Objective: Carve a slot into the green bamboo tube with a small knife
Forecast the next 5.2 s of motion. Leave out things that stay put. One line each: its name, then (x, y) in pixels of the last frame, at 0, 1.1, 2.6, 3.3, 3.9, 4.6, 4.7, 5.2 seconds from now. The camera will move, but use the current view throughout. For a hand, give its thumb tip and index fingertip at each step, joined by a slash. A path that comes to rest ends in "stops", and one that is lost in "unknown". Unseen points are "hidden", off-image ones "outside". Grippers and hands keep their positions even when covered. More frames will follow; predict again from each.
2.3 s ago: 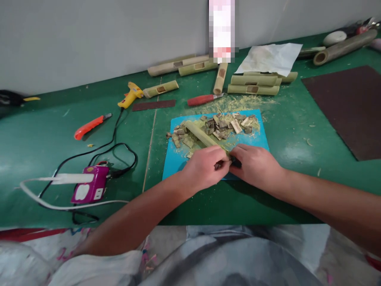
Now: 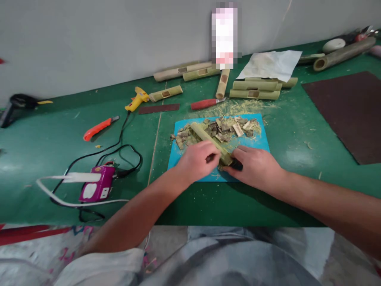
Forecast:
worn folded sandpaper scrap: (211, 157) (204, 148) (205, 145) (202, 141) (211, 153) (207, 145) (212, 152) (197, 138)
left hand: (214, 148)/(214, 153) (212, 144)/(211, 148) (213, 144)/(212, 145) (208, 140)/(206, 145) (212, 144)/(210, 148) (212, 143)/(210, 148) (214, 145)/(211, 149) (203, 134)/(202, 137)

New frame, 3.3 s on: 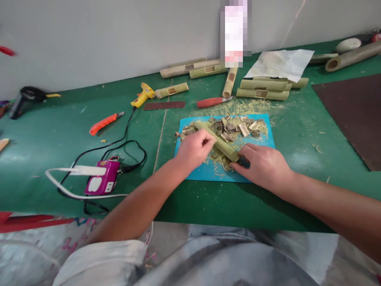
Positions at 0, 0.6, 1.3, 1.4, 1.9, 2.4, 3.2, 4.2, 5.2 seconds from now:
worn folded sandpaper scrap: (207, 141) (215, 152) (211, 144) (216, 152) (202, 137) (202, 138) (200, 138) (216, 153) hidden
left hand: (213, 140)/(210, 145) (217, 143)/(214, 148) (217, 143)/(214, 148) (218, 145)/(216, 149) (208, 134)/(207, 136) (208, 136)/(207, 138) (207, 135)/(208, 139) (219, 141)/(216, 148) (181, 116)/(183, 101)
right hand: (233, 162)/(243, 161) (232, 163)/(241, 161) (233, 163)/(241, 161) (232, 163)/(241, 161) (232, 164)/(241, 161) (232, 164)/(241, 162) (232, 164)/(241, 161) (232, 163)/(242, 162) (242, 153)/(240, 148)

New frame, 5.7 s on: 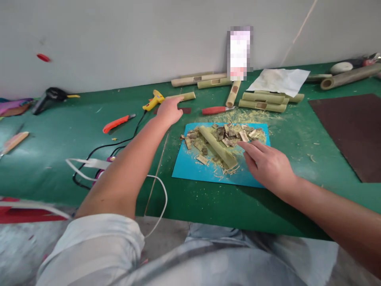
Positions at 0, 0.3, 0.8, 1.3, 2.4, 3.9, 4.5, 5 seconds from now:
long brown sandpaper strip: (184, 110) (185, 109) (180, 101) (200, 129) (225, 157) (236, 164) (238, 167) (231, 158)
left hand: (180, 111)/(183, 99) (181, 114)/(186, 101) (181, 107)/(180, 106) (209, 97)/(204, 88) (226, 125)/(223, 126) (232, 132)/(221, 131) (232, 132)/(224, 136) (221, 121)/(217, 127)
right hand: (248, 152)/(238, 144) (247, 151)/(240, 143) (244, 153)/(240, 142) (239, 135)/(238, 123) (235, 113)/(235, 135) (231, 123)/(234, 131) (233, 126)/(242, 136) (228, 130)/(232, 137)

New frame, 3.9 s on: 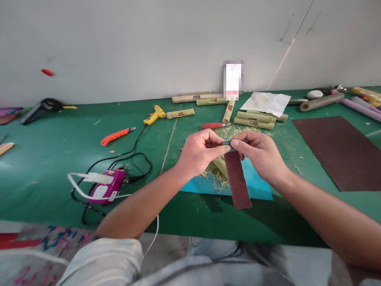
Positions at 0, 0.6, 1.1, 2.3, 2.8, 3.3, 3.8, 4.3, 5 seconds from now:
long brown sandpaper strip: (236, 176) (238, 180) (231, 171) (241, 174) (238, 169) (234, 171) (251, 184) (230, 144) (174, 123)
small brown sandpaper piece: hidden hidden hidden hidden hidden hidden (218, 144) (180, 102) (189, 137)
left hand: (231, 148)/(222, 147) (231, 148)/(224, 151) (221, 138)/(217, 144) (225, 140)/(219, 144) (225, 142)/(225, 135) (219, 133)/(216, 147) (219, 135)/(207, 146) (181, 98)/(182, 108) (196, 135)/(196, 137)
right hand: (231, 141)/(233, 147) (231, 144)/(239, 152) (227, 146)/(231, 152) (229, 146)/(232, 154) (231, 142)/(234, 151) (225, 150)/(231, 159) (222, 158)/(236, 167) (224, 118)/(231, 126) (226, 162)/(227, 155)

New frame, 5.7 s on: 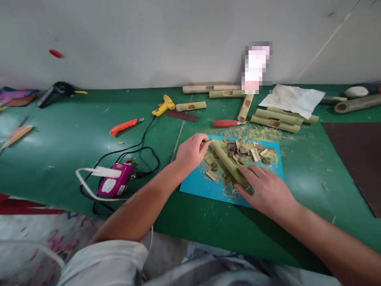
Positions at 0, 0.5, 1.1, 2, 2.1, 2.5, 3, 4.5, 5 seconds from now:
green bamboo tube: (230, 165) (231, 163) (240, 166) (236, 168) (237, 168) (236, 168) (237, 169) (233, 169) (233, 169)
small brown sandpaper piece: (206, 142) (203, 141) (208, 156) (211, 161) (211, 160) (211, 160) (212, 162) (214, 169) (216, 171)
left hand: (207, 143)/(207, 142) (208, 145)/(205, 139) (206, 154)/(211, 154) (211, 164)/(212, 163) (210, 162)/(211, 164) (211, 159)/(210, 155) (212, 159)/(212, 158) (214, 166)/(213, 165) (218, 168)/(215, 166)
right hand: (240, 182)/(239, 171) (249, 178)/(241, 167) (263, 171)/(253, 164) (246, 180)/(240, 168) (245, 181)/(240, 169) (244, 179)/(240, 168) (245, 175)/(241, 164) (214, 175)/(216, 169) (215, 174)/(224, 177)

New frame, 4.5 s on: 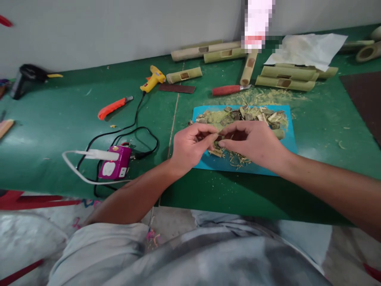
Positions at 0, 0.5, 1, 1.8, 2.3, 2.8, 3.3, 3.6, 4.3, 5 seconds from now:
small brown sandpaper piece: (218, 138) (221, 140) (224, 142) (223, 145) (217, 132) (214, 133) (204, 120) (206, 124) (209, 126) (212, 126)
left hand: (218, 135)/(217, 134) (222, 137)/(219, 135) (223, 142)/(215, 155) (222, 144)/(219, 155) (211, 131)/(213, 131) (210, 132)/(217, 131) (205, 123)/(207, 120) (207, 126)/(211, 122) (211, 127)/(215, 123) (216, 127)/(220, 126)
right hand: (219, 145)/(220, 139) (220, 143)/(230, 146) (223, 146)/(236, 147) (222, 149)/(228, 152) (243, 134)/(243, 133) (266, 141)/(263, 132) (257, 144)/(259, 140) (251, 150)/(259, 150) (249, 151)/(261, 155) (249, 150)/(260, 153)

